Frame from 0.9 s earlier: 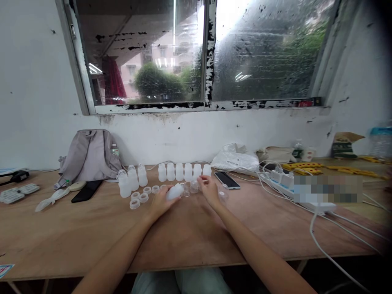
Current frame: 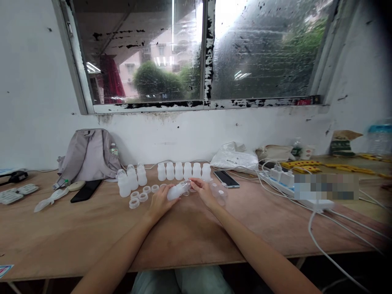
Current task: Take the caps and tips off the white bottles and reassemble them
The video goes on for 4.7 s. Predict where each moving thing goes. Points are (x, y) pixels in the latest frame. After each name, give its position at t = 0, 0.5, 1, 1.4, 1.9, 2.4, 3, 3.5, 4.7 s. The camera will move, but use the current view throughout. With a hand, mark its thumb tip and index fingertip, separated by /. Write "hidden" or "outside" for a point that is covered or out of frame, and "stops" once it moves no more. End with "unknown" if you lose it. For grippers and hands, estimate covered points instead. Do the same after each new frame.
white baby bottle: (175, 193) (175, 193) (176, 195) (175, 194) (181, 195) (175, 196) (174, 197) (142, 174) (152, 174)
clear dome cap: (186, 186) (186, 187) (185, 189) (184, 189) (173, 183) (175, 181) (173, 183) hidden hidden
left hand: (179, 198)/(175, 186) (180, 199)/(175, 187) (181, 201)/(176, 190) (180, 200)/(176, 191) (181, 202)/(178, 195) (178, 187)/(175, 174) (176, 185)/(173, 178) (158, 158)/(152, 155) (156, 162)/(153, 157)
right hand: (191, 182)/(189, 179) (190, 183)/(188, 181) (189, 184)/(187, 184) (187, 185)/(185, 185) (173, 182)/(169, 179) (178, 177)/(175, 175) (178, 182)/(173, 177) (183, 181)/(179, 186) (188, 185)/(186, 183)

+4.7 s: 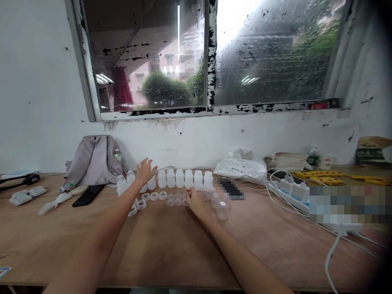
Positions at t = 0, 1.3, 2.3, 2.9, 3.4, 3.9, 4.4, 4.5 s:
white baby bottle: (162, 179) (162, 179) (162, 179) (162, 179) (162, 178) (162, 201) (170, 204) (170, 204)
white screw ring: (163, 195) (174, 209) (177, 201) (178, 199) (184, 195) (181, 193) (178, 190) (178, 190)
left hand: (156, 168)/(153, 163) (177, 215)/(179, 204) (174, 198)/(176, 198) (173, 203)/(177, 199) (164, 179)/(162, 171) (166, 188)/(166, 182) (181, 200)/(176, 195) (180, 200)/(177, 195)
right hand: (188, 193)/(187, 191) (188, 200)/(182, 197) (181, 199)/(180, 196) (182, 199)/(180, 195) (186, 196)/(179, 192) unknown

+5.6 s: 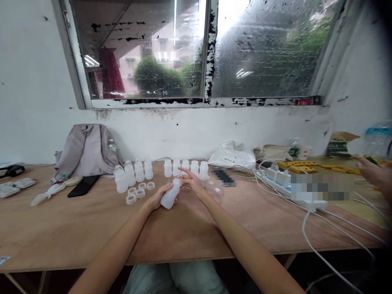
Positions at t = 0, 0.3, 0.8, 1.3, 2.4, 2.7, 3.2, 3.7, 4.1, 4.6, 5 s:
white baby bottle: (170, 196) (171, 197) (170, 197) (171, 197) (175, 188) (173, 185) (175, 188) (176, 188) (176, 187) (171, 187) (167, 194)
clear dome cap: hidden hidden hidden hidden hidden hidden (189, 174) (182, 179) (179, 182) (174, 178) (172, 183)
left hand: (173, 183)/(179, 189) (174, 184)/(179, 190) (174, 185)/(179, 192) (174, 185)/(179, 192) (183, 190)/(177, 185) (181, 190)/(175, 184) (182, 192)/(177, 183) (182, 193)/(177, 184) (181, 192)/(176, 184) (179, 190)/(173, 185) (171, 200)/(171, 188)
right hand: (182, 180)/(178, 169) (180, 177)/(178, 179) (180, 176)/(180, 182) (180, 177)/(180, 182) (180, 178)/(178, 175) (189, 180)/(188, 177) (194, 167)/(192, 169) (182, 172)/(184, 175) (183, 173)/(182, 175) (174, 175)/(173, 174) (177, 178)/(173, 176)

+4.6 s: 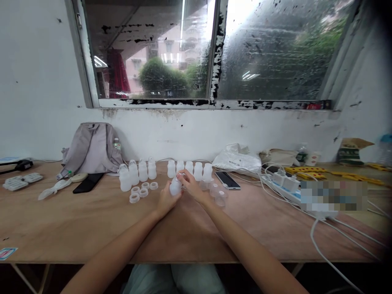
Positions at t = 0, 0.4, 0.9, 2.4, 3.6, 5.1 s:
white baby bottle: (175, 188) (171, 194) hidden (161, 170) stops
clear dome cap: (178, 178) (177, 184) hidden hidden (160, 160) (160, 160)
white screw ring: (176, 181) (175, 187) hidden hidden (160, 163) (160, 163)
white screw ring: (154, 185) (154, 185) (154, 185) (154, 185) (174, 194) (179, 190)
left hand: (182, 191)/(177, 186) (174, 200)/(174, 188) unknown
right hand: (178, 175)/(177, 175) (181, 179)/(177, 177) (182, 183)/(180, 183) (185, 184)/(183, 182) (187, 193)/(180, 187) (183, 189)/(184, 190)

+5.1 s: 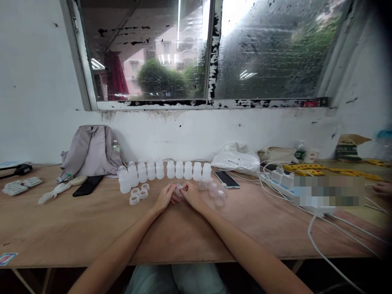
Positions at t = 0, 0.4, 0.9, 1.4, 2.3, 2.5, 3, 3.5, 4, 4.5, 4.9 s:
white baby bottle: (170, 169) (170, 169) (172, 170) (171, 183) (178, 189) stops
white screw ring: (178, 191) (179, 191) (188, 186) stops
clear silicone nipple: (179, 188) (180, 189) (184, 184) (187, 179) stops
left hand: (176, 186)/(178, 189) (177, 185)/(180, 188) (176, 167)/(173, 163) (172, 177)/(172, 168) (182, 188)/(180, 183) (182, 188)/(180, 183) (183, 188)/(182, 184) stops
right hand: (183, 190)/(183, 191) (183, 190)/(180, 187) (190, 185)/(185, 184) (189, 179)/(184, 177) (189, 178)/(190, 167) (189, 179)/(187, 172) (190, 177)/(188, 177) (190, 177)/(189, 178) (190, 178)/(189, 177) (190, 177)/(187, 177) (189, 177)/(191, 180)

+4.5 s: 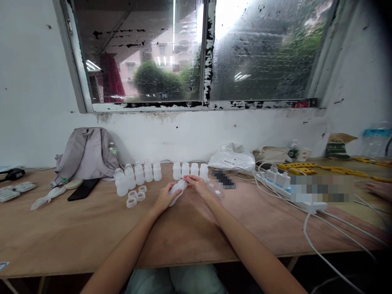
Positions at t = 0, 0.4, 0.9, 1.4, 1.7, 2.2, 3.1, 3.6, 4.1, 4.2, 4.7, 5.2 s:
clear dome cap: hidden hidden hidden hidden hidden hidden hidden hidden hidden hidden (215, 192) (196, 187)
clear silicone nipple: (186, 180) (186, 181) (186, 181) (186, 181) (188, 183) (189, 185) (185, 183) (182, 181) (184, 183) (185, 183) (187, 185) (190, 190)
left hand: (181, 189)/(179, 185) (182, 190)/(180, 186) (180, 189)/(179, 186) (181, 191)/(180, 186) (183, 192)/(181, 187) (183, 193)/(181, 187) (180, 190)/(179, 186) (183, 195)/(180, 187) (184, 194)/(181, 189) (184, 193)/(181, 187) (185, 197)/(181, 188) (186, 202)/(185, 192)
right hand: (187, 178)/(184, 178) (186, 177)/(187, 181) (186, 178)/(186, 180) (186, 177)/(191, 183) (186, 177)/(192, 184) (187, 177)/(193, 184) (186, 179)/(188, 183) (183, 184)/(180, 181) (181, 184)/(179, 181) (180, 183)/(179, 181) (212, 193)/(216, 191) (201, 189)/(199, 183)

